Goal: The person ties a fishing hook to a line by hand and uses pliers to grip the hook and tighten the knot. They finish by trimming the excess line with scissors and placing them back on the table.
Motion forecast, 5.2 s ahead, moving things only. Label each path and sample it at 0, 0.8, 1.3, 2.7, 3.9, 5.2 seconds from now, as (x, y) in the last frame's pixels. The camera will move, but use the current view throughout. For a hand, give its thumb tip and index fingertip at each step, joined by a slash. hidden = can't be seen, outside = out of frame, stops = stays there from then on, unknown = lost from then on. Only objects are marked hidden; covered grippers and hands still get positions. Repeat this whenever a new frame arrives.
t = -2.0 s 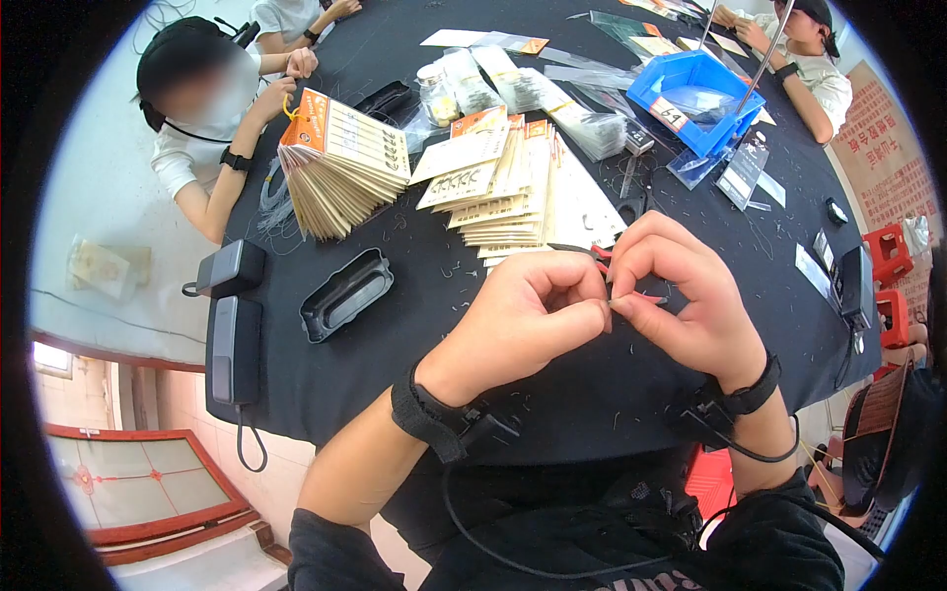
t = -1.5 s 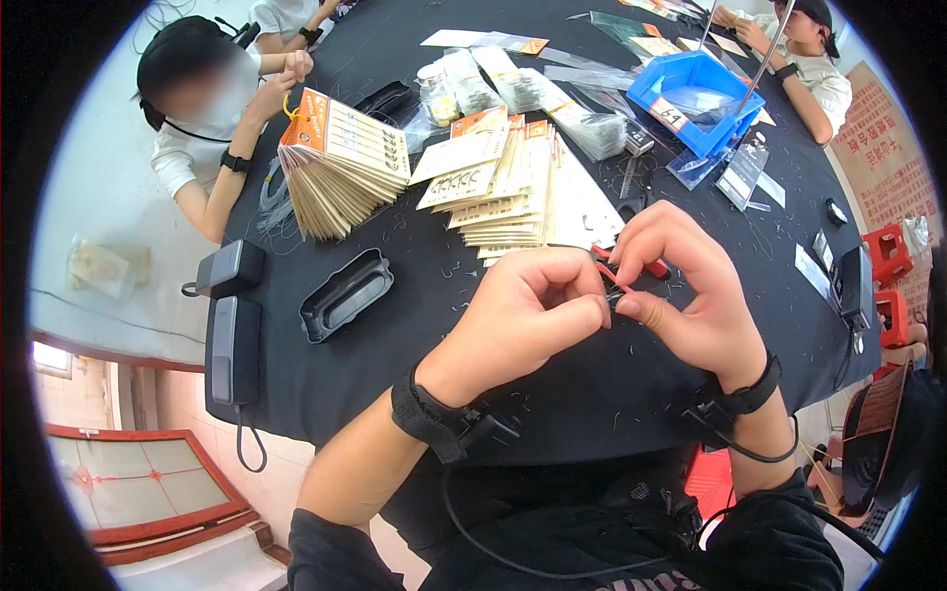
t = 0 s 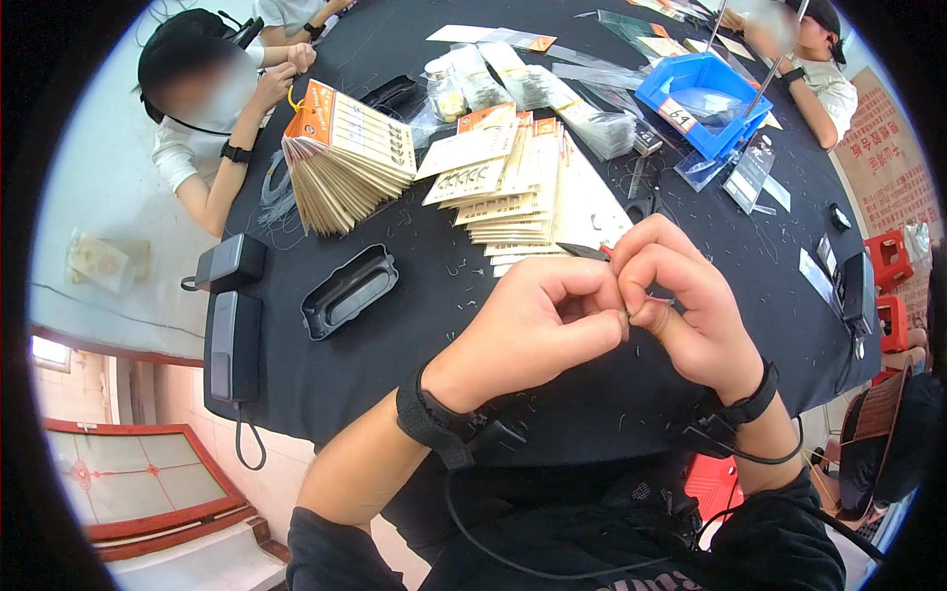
small metal fishing hook with line: (627, 315) (625, 296) (633, 302) (600, 264) (566, 216) (581, 227)
red-handled pliers: (604, 253) (604, 253) (604, 253) (626, 270) (653, 241) (639, 267)
left hand: (615, 324)/(608, 333) (622, 302)/(608, 317) (629, 310)/(616, 322) (588, 266)/(587, 282) (561, 234)/(565, 246) (572, 254)/(574, 264)
right hand: (632, 310)/(642, 306) (633, 299)/(638, 284) (637, 300)/(656, 290) (678, 251)/(679, 230) (695, 257)/(671, 271) (654, 311)/(662, 291)

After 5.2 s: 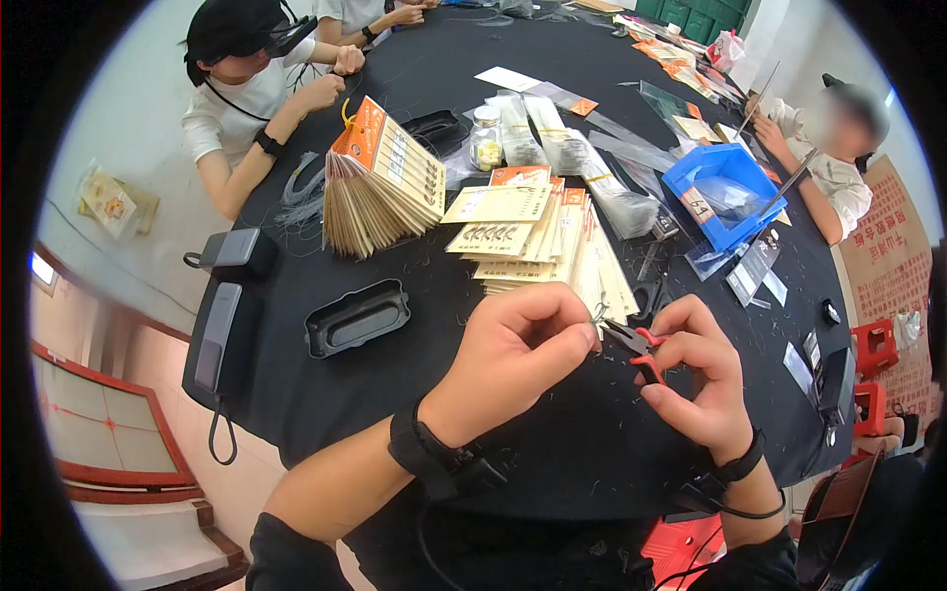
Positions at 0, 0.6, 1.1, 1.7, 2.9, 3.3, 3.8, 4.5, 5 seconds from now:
small metal fishing hook with line: (599, 312) (600, 313) (602, 323) (604, 331) (604, 336) (604, 334) (601, 323) (606, 332) (613, 342)
red-handled pliers: (639, 350) (636, 348) (644, 356) (644, 364) (646, 370) (644, 370) (657, 351) (604, 383) (594, 392)
left hand: (587, 335)/(586, 343) (591, 340)/(587, 346) (590, 346)/(588, 353) (592, 352)/(587, 357) (594, 352)/(588, 360) (593, 350)/(587, 358) (590, 343)/(585, 351) (600, 341)/(592, 350) (610, 353)/(597, 367)
right hand: (648, 395)/(658, 377) (646, 390)/(655, 374) (667, 376)/(653, 376) (680, 361)/(668, 391) (682, 355)/(649, 402) (680, 350)/(657, 416) (699, 349)/(680, 394) (613, 413)/(641, 404) (613, 421)/(636, 400)

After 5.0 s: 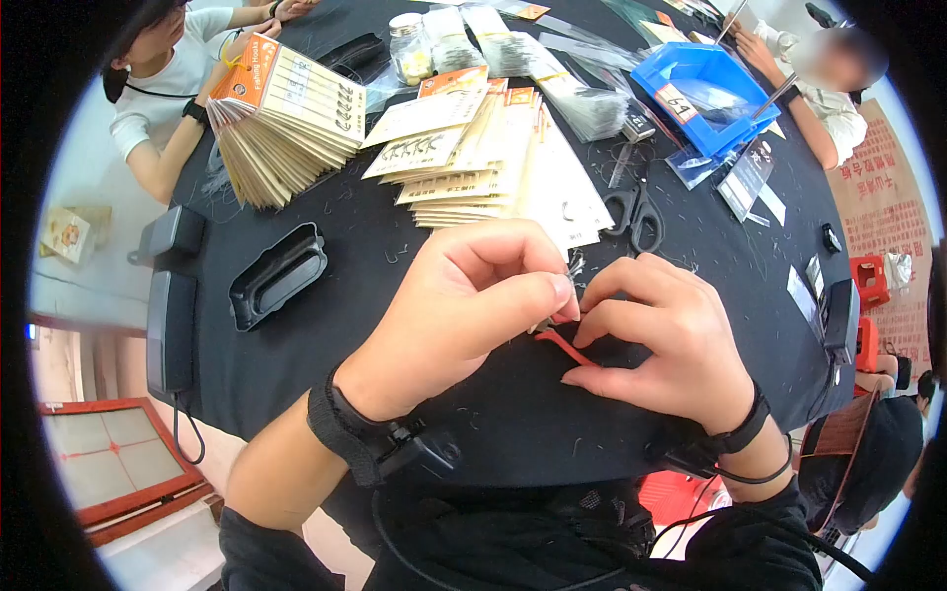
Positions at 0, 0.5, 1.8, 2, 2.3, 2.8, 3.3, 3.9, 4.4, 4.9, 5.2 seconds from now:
small metal fishing hook with line: (574, 266) (596, 310) (596, 337) (596, 329) (598, 319) (602, 328) (602, 330) (597, 314) (592, 307) stops
red-handled pliers: (561, 334) (601, 353) stops
left hand: (571, 282)/(555, 303) (587, 324)/(575, 336) (576, 347)/(570, 361) (579, 336)/(570, 352) (590, 326)/(575, 341) (595, 333)/(578, 347) (598, 334)/(577, 350) (589, 317)/(574, 336) (585, 310)/(574, 325) stops
right hand: (590, 369)/(618, 341) (616, 325)/(622, 287) (625, 337)/(634, 325) (636, 325)/(646, 312) (627, 331)/(628, 294) (612, 330)/(623, 308) (617, 333)/(627, 316) (617, 334)/(629, 308) (620, 337)/(611, 315) (624, 331)/(609, 313) (625, 328)/(609, 310)

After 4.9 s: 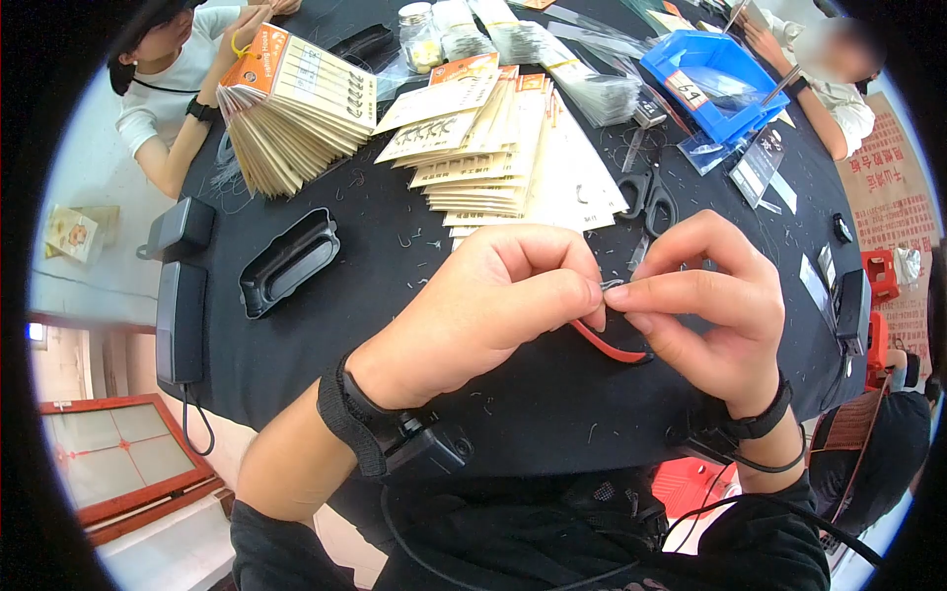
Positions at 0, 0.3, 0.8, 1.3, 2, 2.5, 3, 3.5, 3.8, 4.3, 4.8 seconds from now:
small metal fishing hook with line: (611, 285) (612, 284) (611, 283) (613, 305) (611, 303) (615, 303) (623, 297) (621, 309) (626, 326) (629, 317) (625, 333)
left hand: (605, 288)/(593, 304) (605, 289)/(593, 306) (607, 292)/(593, 309) (602, 312)/(591, 329) (598, 317)/(589, 332) (601, 316)/(593, 328) (617, 309)/(606, 323) (610, 313)/(598, 328) (611, 329)/(593, 345) (617, 315)/(600, 326) (612, 332)/(601, 342)
right hand: (642, 311)/(627, 291) (643, 308)/(627, 289) (645, 298)/(638, 269) (639, 307)/(639, 287) (633, 307)/(642, 292) (636, 304)/(644, 283) (634, 308)/(641, 285) (638, 319)/(647, 296) (640, 329)/(651, 301) (648, 319)/(664, 303) (644, 333)/(659, 318)

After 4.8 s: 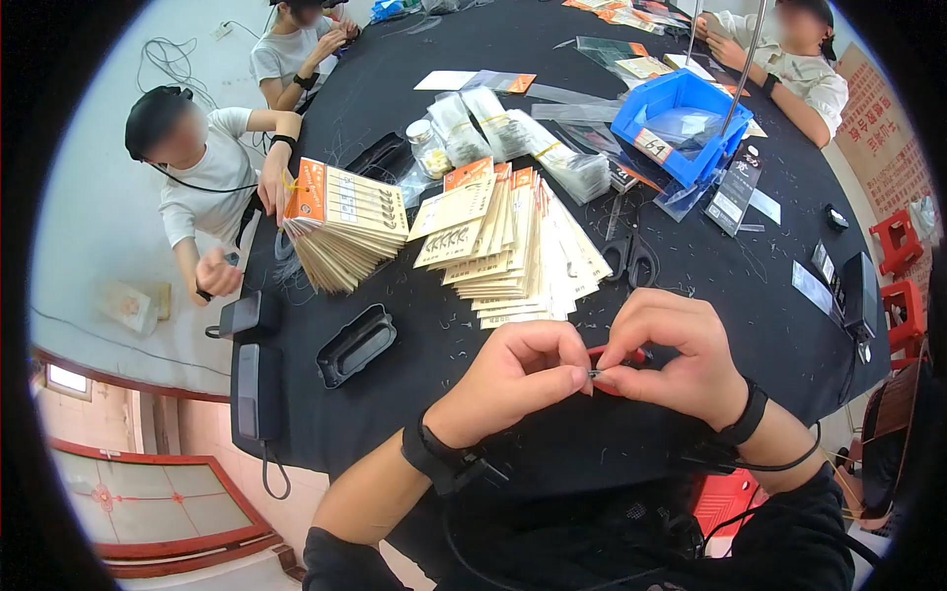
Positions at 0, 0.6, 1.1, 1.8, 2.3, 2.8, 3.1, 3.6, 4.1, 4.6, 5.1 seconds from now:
small metal fishing hook with line: (593, 374) (595, 379) (593, 383) (595, 378) (593, 373) (562, 327) (554, 319) (557, 322) (534, 301) (539, 307) (541, 307)
black scissors: (632, 256) (632, 256) (632, 256) (632, 256) (632, 256) (632, 256) (632, 256) (640, 260) (660, 248) (671, 254) (662, 278)
left hand: (583, 375)/(578, 382) (583, 381)/(578, 388) (580, 385)/(575, 390) (579, 385)/(574, 389) (576, 377)/(574, 381) (554, 332)/(552, 337) (543, 322)/(541, 329) (545, 331)/(542, 342) (520, 317)/(522, 325) (525, 327)/(524, 334) (528, 326)/(526, 333)
right hand: (609, 372)/(615, 360) (608, 380)/(613, 364) (608, 382)/(606, 361) (609, 381)/(609, 363) (608, 382)/(605, 356) (658, 263)/(664, 245) (648, 288)/(656, 277) (648, 281)/(675, 279) (663, 268)/(661, 280) (654, 293)/(652, 287) (621, 340)/(642, 296)

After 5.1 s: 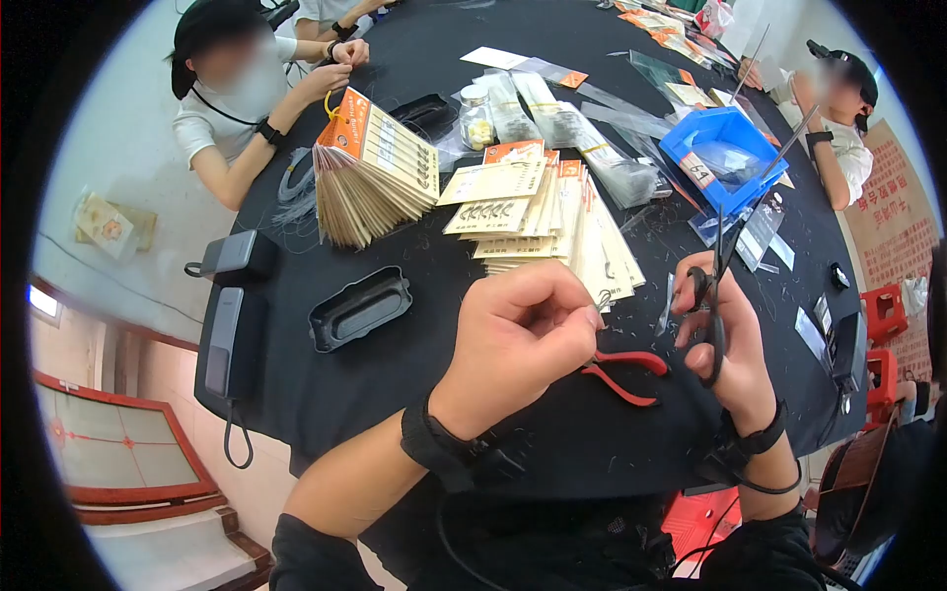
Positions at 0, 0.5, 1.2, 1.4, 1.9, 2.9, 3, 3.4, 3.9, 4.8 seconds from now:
black scissors: (712, 295) (659, 339) (650, 344) (651, 345) (649, 346) (649, 348) (651, 348) (644, 341) (696, 342) (650, 350)
right hand: (681, 347)/(691, 308) (656, 376)/(682, 340) (652, 379)/(679, 350) (651, 381)/(679, 353) (652, 380)/(678, 356) (647, 382)/(681, 365) (649, 384)/(682, 364) (642, 374)/(665, 353) (659, 388)/(686, 333) (650, 397)/(689, 364)

